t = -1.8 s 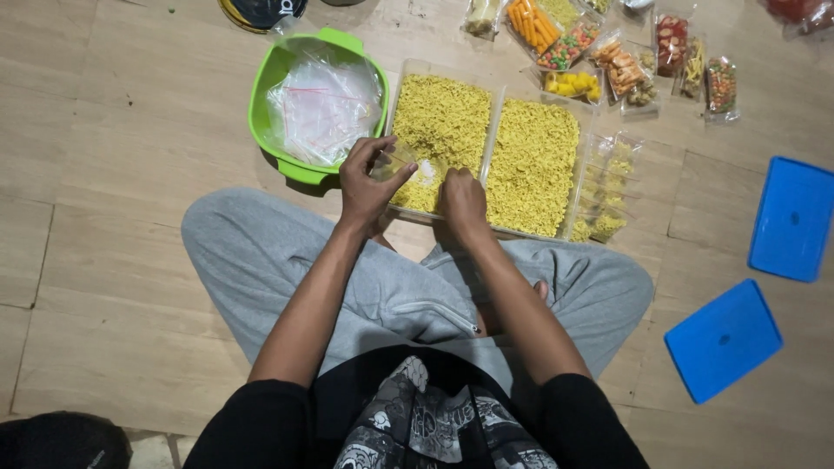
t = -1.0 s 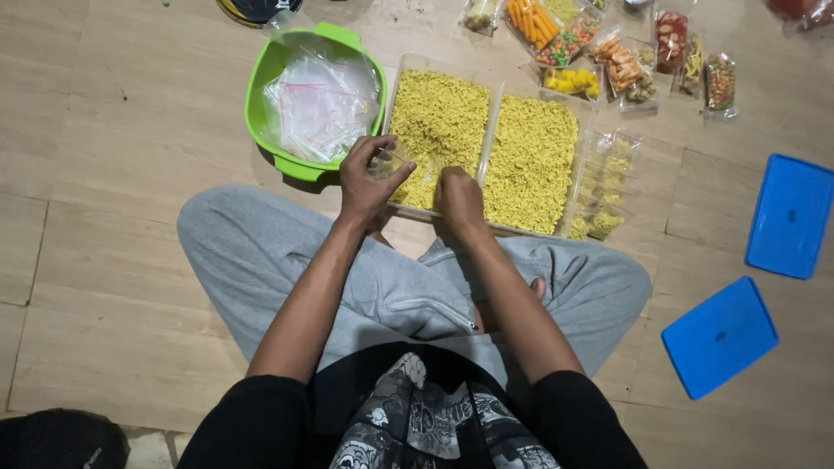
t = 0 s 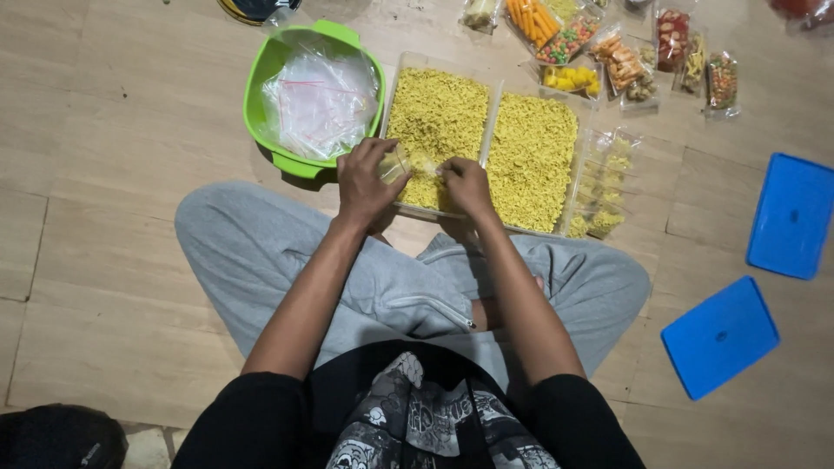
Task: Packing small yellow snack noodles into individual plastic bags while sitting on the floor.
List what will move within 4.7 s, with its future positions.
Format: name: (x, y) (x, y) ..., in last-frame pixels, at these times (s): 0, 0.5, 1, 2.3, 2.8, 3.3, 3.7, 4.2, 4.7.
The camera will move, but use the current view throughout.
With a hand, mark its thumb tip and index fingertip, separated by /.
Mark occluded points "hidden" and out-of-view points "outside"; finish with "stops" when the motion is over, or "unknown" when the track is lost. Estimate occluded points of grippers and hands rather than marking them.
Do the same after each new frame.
small clear plastic bag: (391, 167) (419, 176) (399, 149) (405, 168) (400, 146) (398, 145) (391, 150) (389, 145) (403, 165)
clear plastic spoon: (424, 167) (438, 173) (447, 166) (434, 162) (459, 135) (441, 168) (425, 166) (423, 170) (437, 165)
left hand: (406, 176)/(397, 144) (438, 192)/(435, 158) (420, 156)/(403, 129) (414, 180)/(415, 146) (417, 149)/(405, 125) (414, 145)/(401, 117) (415, 156)/(399, 123) (412, 144)/(395, 123) (411, 178)/(411, 151)
right hand: (443, 176)/(436, 171) (461, 172)/(455, 174) (463, 177)/(457, 175) (467, 167)/(455, 164) (483, 152)/(473, 144) (460, 177)/(454, 174) (437, 170)/(436, 172) (431, 181)/(425, 180) (468, 170)/(459, 165)

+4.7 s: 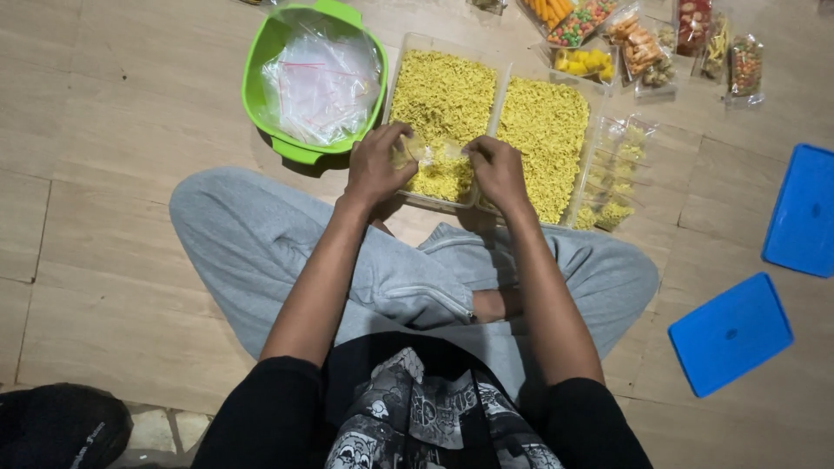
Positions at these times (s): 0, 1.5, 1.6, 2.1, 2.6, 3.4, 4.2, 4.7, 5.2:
small clear plastic bag: (404, 152) (381, 135) (380, 136) (383, 142) (431, 157) (388, 137) (375, 151) (390, 150) (420, 151)
clear plastic spoon: (439, 152) (423, 156) (421, 156) (422, 155) (450, 151) (434, 157) (420, 156) (430, 154) (435, 143)
left hand: (413, 166)/(412, 138) (403, 135)/(389, 110) (403, 135)/(390, 113) (389, 153)/(385, 126) (442, 170)/(442, 141) (405, 146)/(395, 123) (396, 155)/(383, 136) (393, 162)/(392, 136) (443, 163)/(434, 136)
right hand: (471, 158)/(462, 153) (431, 162)/(426, 158) (428, 163)/(421, 161) (442, 162)/(434, 158) (473, 151)/(461, 149) (444, 165)/(441, 165) (425, 167)/(419, 162) (456, 163)/(448, 157) (461, 155)/(448, 144)

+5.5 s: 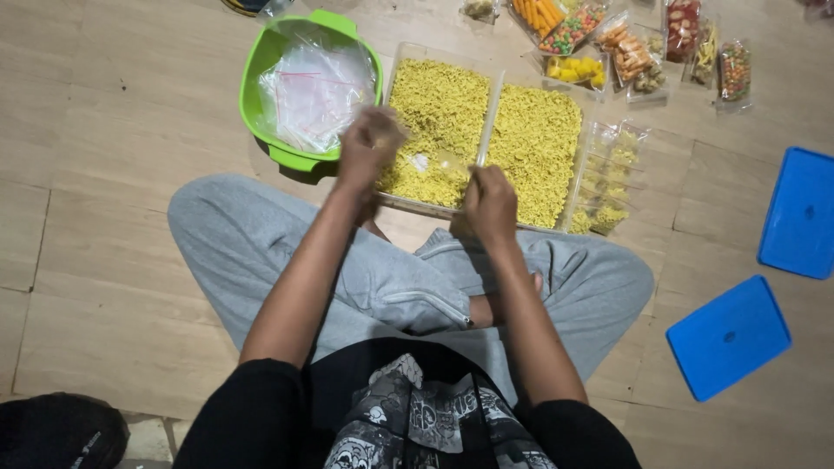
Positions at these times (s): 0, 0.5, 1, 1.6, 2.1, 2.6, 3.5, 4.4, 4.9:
small clear plastic bag: (387, 134) (375, 144) (372, 149) (387, 157) (412, 169) (396, 156) (378, 147) (410, 164) (404, 156)
clear plastic spoon: (456, 167) (440, 164) (422, 162) (425, 161) (424, 164) (449, 140) (423, 163) (436, 164) (444, 138)
left hand: (408, 135)/(394, 120) (402, 158)/(383, 132) (399, 153)/(381, 129) (391, 168)/(385, 148) (429, 187)/(422, 153) (420, 156)/(407, 137) (401, 146)/(387, 130) (419, 176)/(419, 146) (427, 168)/(415, 143)
right hand: (474, 181)/(465, 173) (454, 179)/(449, 176) (431, 168)/(426, 165) (449, 168)/(440, 163) (438, 169)/(431, 166) (472, 154)/(465, 151) (431, 167)/(427, 166) (463, 172)/(453, 169) (467, 148)/(457, 144)

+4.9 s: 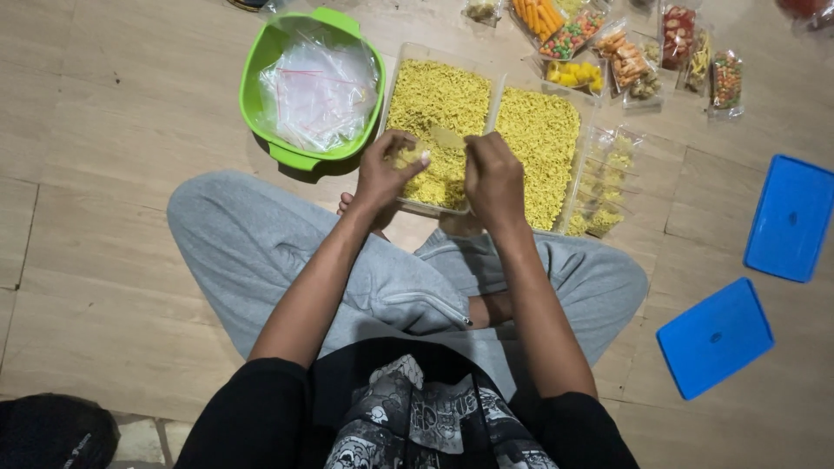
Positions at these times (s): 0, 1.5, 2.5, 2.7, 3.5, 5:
small clear plastic bag: (408, 155) (384, 151) (410, 160) (414, 164) (394, 150) (390, 153)
clear plastic spoon: (448, 138) (421, 158) (439, 161) (438, 164) (441, 170) (428, 161)
left hand: (430, 167)/(419, 142) (407, 147)/(395, 138) (414, 169)/(404, 156) (426, 174)/(415, 159) (414, 146)/(403, 137) (409, 146)/(397, 139)
right hand: (472, 149)/(462, 145) (427, 168)/(421, 167) (462, 169)/(455, 165) (462, 173)/(454, 169) (456, 181)/(453, 178) (452, 165)/(443, 162)

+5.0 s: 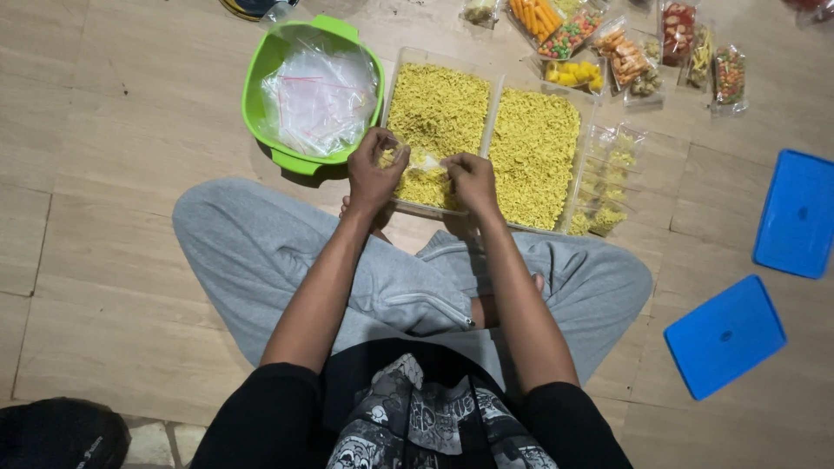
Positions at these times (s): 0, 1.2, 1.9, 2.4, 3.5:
clear plastic spoon: (429, 163) (446, 174) (427, 163) (421, 164) (413, 166)
left hand: (409, 148)/(397, 141) (424, 155)/(411, 146) (410, 149)/(393, 132) (406, 151)/(396, 136) (397, 147)/(388, 141)
right hand: (452, 166)/(444, 163) (466, 181)/(458, 178) (435, 168)/(430, 166) (424, 170)/(418, 170) (424, 171)/(414, 174)

